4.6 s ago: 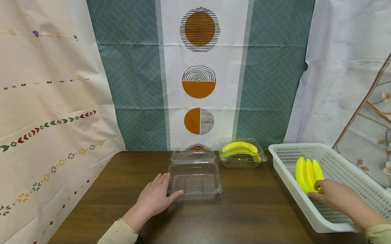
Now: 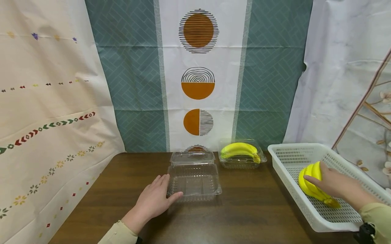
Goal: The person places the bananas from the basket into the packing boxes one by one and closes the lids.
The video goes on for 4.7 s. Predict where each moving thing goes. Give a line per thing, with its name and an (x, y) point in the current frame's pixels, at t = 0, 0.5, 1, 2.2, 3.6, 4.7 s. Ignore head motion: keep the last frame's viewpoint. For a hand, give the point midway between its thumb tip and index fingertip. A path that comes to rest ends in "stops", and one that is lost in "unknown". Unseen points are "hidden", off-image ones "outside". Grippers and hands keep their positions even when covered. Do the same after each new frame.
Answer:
bunch of yellow bananas: hidden (308, 182) (306, 180) (309, 162) (260, 149) (218, 159)

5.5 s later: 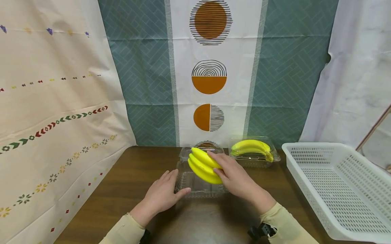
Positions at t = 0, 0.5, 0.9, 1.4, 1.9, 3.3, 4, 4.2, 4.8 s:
bunch of yellow bananas: (205, 166) (201, 173) (199, 175) (196, 181) (197, 182) stops
right hand: (209, 162) (204, 168) (200, 171) (197, 176) (199, 176) (206, 168) (213, 161) (214, 161) unknown

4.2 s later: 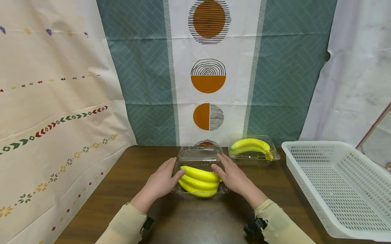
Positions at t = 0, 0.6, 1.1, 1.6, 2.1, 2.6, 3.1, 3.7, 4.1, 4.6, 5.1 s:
clear plastic clamshell box: (200, 176) (200, 176) (200, 176) (200, 176) (200, 174) (198, 173) stops
left hand: (178, 165) (178, 157) (179, 158) (179, 159) (180, 156) (179, 155) (178, 153) (176, 149) (174, 145) stops

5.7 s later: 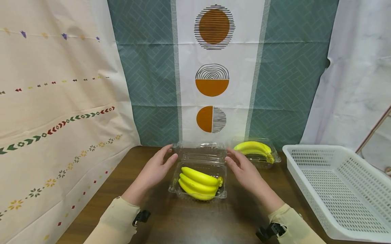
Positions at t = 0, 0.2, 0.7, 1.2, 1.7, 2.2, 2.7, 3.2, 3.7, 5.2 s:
left hand: (172, 151) (171, 155) (171, 167) (173, 178) (173, 184) (173, 184) (169, 186) stops
right hand: (225, 153) (225, 157) (226, 167) (224, 176) (223, 187) (223, 190) (222, 189) (223, 191) (225, 189) (225, 186)

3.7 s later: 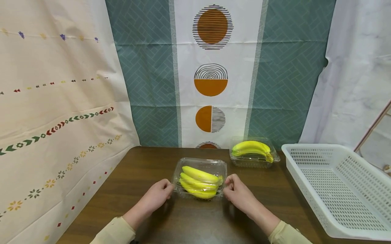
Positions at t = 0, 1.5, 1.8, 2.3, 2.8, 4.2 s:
left hand: (169, 190) (169, 189) (169, 188) (170, 186) (170, 186) (174, 182)
right hand: (224, 189) (224, 185) (224, 185) (223, 185) (223, 184) (218, 182)

